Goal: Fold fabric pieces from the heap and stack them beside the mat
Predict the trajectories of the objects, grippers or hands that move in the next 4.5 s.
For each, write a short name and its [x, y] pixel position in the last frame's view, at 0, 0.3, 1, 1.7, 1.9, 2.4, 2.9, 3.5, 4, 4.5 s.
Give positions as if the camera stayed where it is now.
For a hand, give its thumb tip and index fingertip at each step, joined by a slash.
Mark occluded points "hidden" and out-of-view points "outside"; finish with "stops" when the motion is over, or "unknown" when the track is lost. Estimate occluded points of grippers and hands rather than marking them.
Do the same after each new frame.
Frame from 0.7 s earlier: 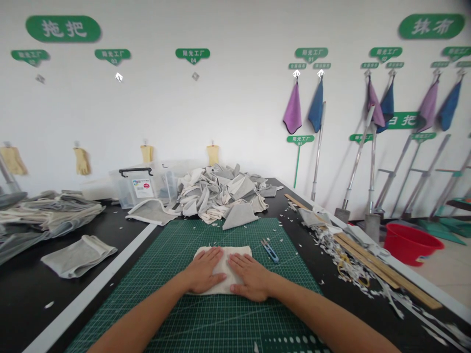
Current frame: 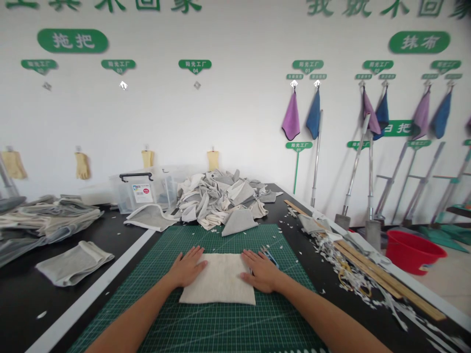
cream fabric piece: [220, 277] [220, 277] [220, 277] [220, 277] [220, 277] [220, 277] [222, 281] [223, 282] [227, 277] [231, 276]
left hand: [205, 262]/[204, 250] [198, 256]/[197, 250] [183, 251]/[182, 249] [189, 253]/[191, 247] [192, 253]/[194, 252] [192, 253]/[194, 251] [206, 258]/[202, 245] [216, 280]/[220, 260] [222, 299]/[235, 287] [216, 279]/[226, 266]
right hand: [243, 275]/[241, 254] [244, 274]/[242, 255] [244, 275]/[242, 257] [244, 275]/[242, 257] [244, 275]/[242, 256] [248, 262]/[249, 249] [243, 267]/[243, 260] [244, 270]/[244, 255] [246, 268]/[245, 259] [252, 252]/[247, 251]

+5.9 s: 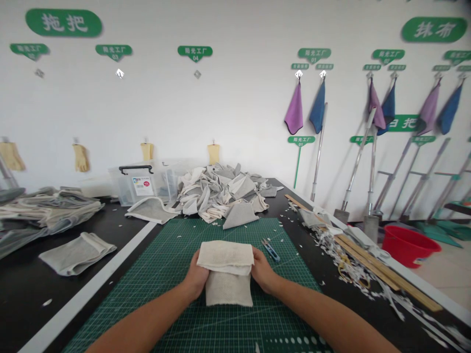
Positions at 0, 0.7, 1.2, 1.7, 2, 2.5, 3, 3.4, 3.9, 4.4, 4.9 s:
cream fabric piece: [227, 269] [234, 268] [235, 268] [238, 270] [238, 275] [237, 280] [233, 278] [233, 279] [233, 277] [234, 277] [232, 269]
left hand: [215, 252]/[211, 246] [222, 257]/[224, 248] [218, 255]/[224, 249] [220, 274]/[232, 259] [222, 287]/[235, 270] [221, 295]/[234, 283] [221, 287]/[229, 278] [218, 285]/[231, 274] [209, 277]/[223, 246] [222, 269]/[226, 254] [215, 248]/[219, 249]
right hand: [241, 256]/[236, 251] [248, 252]/[249, 240] [248, 253]/[248, 241] [249, 254]/[246, 245] [249, 253]/[247, 247] [254, 242]/[248, 247] [249, 246]/[248, 249] [244, 254]/[247, 256] [247, 257]/[250, 261] [246, 253]/[248, 254] [248, 247]/[248, 256]

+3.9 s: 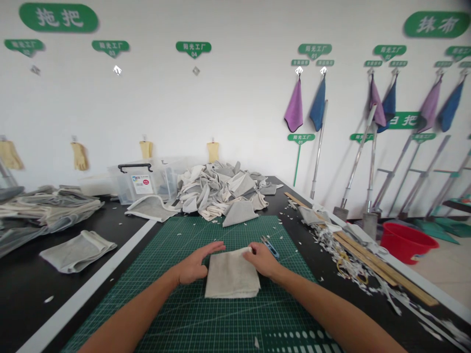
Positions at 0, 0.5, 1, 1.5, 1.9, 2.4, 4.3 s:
cream fabric piece: [233, 274] [233, 273] [231, 266] [227, 266] [228, 264] [231, 261] [119, 240]
left hand: [209, 273]/[222, 243] [221, 266]/[225, 251] [215, 245]/[218, 246] [213, 244]/[214, 243] [215, 248]/[215, 243] [216, 250]/[219, 251] [129, 236]/[105, 229]
right hand: [246, 254]/[249, 258] [246, 250]/[247, 251] [247, 244]/[248, 253] [242, 253]/[242, 254] [245, 255]/[244, 247] [248, 248]/[245, 248] [246, 254]/[245, 256]

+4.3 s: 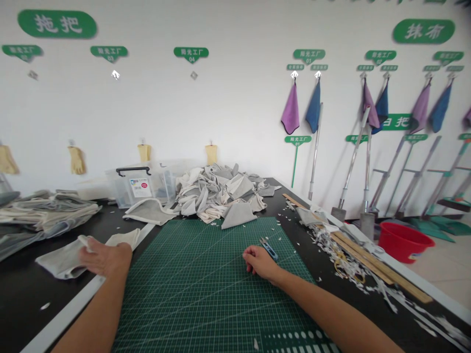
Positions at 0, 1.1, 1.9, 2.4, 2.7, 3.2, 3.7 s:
cream fabric piece: [118, 244] [102, 249] stops
gray fabric piece: [238, 215] [238, 215] [238, 212] [223, 225] [226, 233] [227, 231] [221, 239]
left hand: [127, 239]/[104, 234] [167, 242]/[161, 245] [165, 243]/[162, 246] [186, 234]/[186, 226] [209, 235]/[212, 226] [207, 214]/[209, 215] [206, 201]/[212, 203]
right hand: [245, 255]/[244, 258] [226, 257]/[224, 242] [232, 225]/[231, 229] [231, 208]/[230, 208] [235, 210]/[232, 211] [239, 207]/[237, 209] [235, 222]/[236, 225]

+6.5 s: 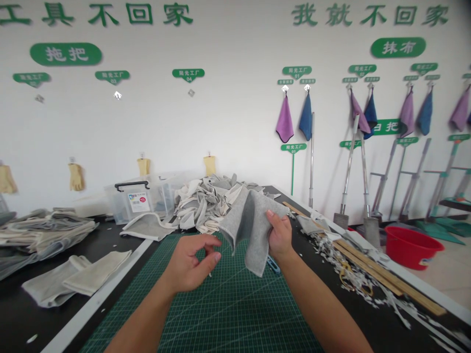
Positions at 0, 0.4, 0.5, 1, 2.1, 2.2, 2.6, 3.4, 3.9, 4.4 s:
gray fabric piece: [252, 224] [235, 240] [230, 242] [221, 237] [221, 246] [221, 243] [218, 242] [219, 244] [218, 254] [216, 258]
left hand: [217, 256]/[221, 247] [217, 246]/[219, 250] [207, 234]/[209, 242] [195, 226]/[197, 222] [190, 227]/[192, 234] [190, 225]/[194, 229] [188, 222]/[191, 217] [203, 251]/[202, 233] [198, 254]/[199, 241] [193, 247]/[190, 241]
right hand: [267, 210]/[253, 207] [254, 220]/[243, 218] [252, 223]/[244, 221] [250, 216]/[247, 216] [251, 214]/[251, 223] [252, 214]/[252, 224] [248, 216]/[245, 223] [235, 240]/[234, 230] [239, 248]/[239, 240] [240, 243]/[240, 238]

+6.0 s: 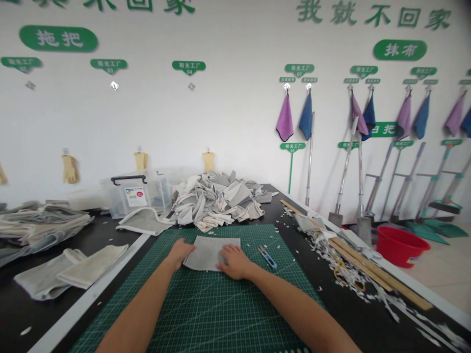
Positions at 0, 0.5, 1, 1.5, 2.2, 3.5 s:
gray fabric piece: [212, 253] [219, 255] [228, 256] [234, 256] [235, 256] [230, 248]
left hand: [195, 246]/[186, 239] [207, 241]/[206, 234] [221, 240]/[217, 230] [237, 244]/[232, 227] [229, 231]/[231, 226] [243, 263]/[238, 256]
right hand: [218, 266]/[220, 253] [229, 241]/[229, 240] [240, 232]/[238, 238] [243, 231]/[239, 237] stops

